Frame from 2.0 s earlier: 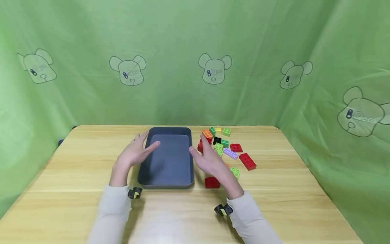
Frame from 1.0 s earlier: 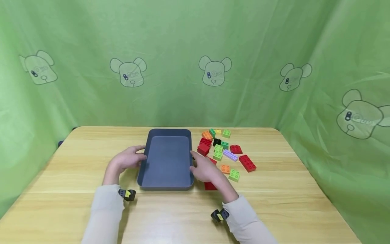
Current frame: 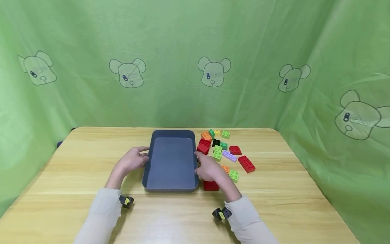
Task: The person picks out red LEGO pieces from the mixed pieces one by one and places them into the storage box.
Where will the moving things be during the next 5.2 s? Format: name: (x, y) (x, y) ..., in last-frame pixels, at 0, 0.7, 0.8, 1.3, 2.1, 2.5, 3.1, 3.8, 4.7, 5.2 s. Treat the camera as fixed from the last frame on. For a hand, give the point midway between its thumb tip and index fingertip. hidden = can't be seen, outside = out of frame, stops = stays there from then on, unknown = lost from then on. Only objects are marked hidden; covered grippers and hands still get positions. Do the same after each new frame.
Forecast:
right hand: (205, 160) (205, 161) (206, 161) (207, 162) (207, 162) (211, 150) (241, 143) (254, 154) (255, 160) (254, 160)

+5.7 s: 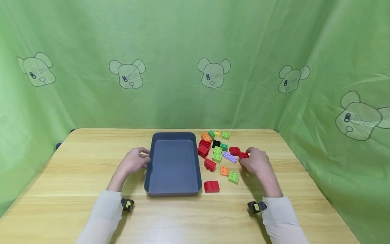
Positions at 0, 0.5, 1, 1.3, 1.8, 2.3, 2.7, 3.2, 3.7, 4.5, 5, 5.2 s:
long red 2x4 brick: (244, 156) (237, 153) (209, 147) (195, 140) (176, 130) (164, 134) (165, 142) (163, 146) (160, 147) (159, 146) (164, 146) (164, 146)
right hand: (253, 156) (245, 152) (218, 147) (206, 138) (190, 134) (178, 137) (178, 143) (177, 143) (176, 144) (171, 148) (175, 144) (185, 140)

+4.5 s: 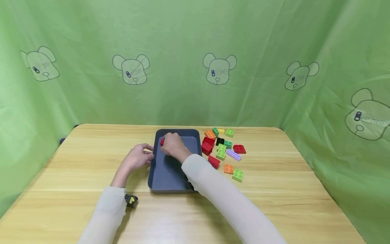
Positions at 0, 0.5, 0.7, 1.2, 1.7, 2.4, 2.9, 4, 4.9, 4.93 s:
tall red square brick: (207, 148) (207, 148) (207, 148) (207, 148) (207, 148) hidden hidden (205, 138) (185, 133) (184, 133)
right hand: (175, 145) (179, 141) (189, 137) (210, 136) (214, 143) (214, 145) (214, 144) (216, 136) (196, 133) (196, 133)

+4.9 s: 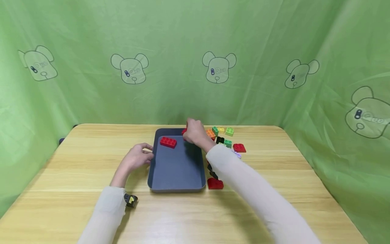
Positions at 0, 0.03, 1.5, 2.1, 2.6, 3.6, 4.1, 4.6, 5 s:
tall red square brick: (185, 132) (184, 132) (185, 140) stops
right hand: (196, 132) (196, 133) (197, 138) (199, 134) (210, 126) (215, 138) (217, 140) (217, 141) (216, 136)

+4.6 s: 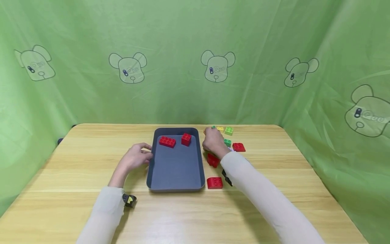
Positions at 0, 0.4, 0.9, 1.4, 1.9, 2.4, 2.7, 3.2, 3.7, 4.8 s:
red curved brick: hidden (203, 137) (199, 126) (188, 130) (178, 147) (167, 152) (164, 153) stops
right hand: (216, 140) (215, 135) (207, 129) (197, 137) (189, 144) (181, 149) (178, 150) (175, 148) (175, 149) (176, 146)

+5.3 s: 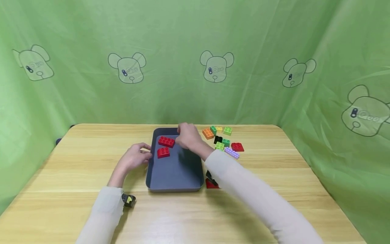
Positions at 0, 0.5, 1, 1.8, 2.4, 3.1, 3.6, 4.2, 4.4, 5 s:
red sloped brick: (211, 159) (211, 159) (211, 159) (211, 159) (207, 159) (205, 159) (205, 158) (204, 154) (204, 149) (191, 137)
right hand: (189, 135) (208, 134) (213, 142) (219, 158) (217, 155) (215, 155) (216, 161) (214, 154) (214, 148) (203, 138)

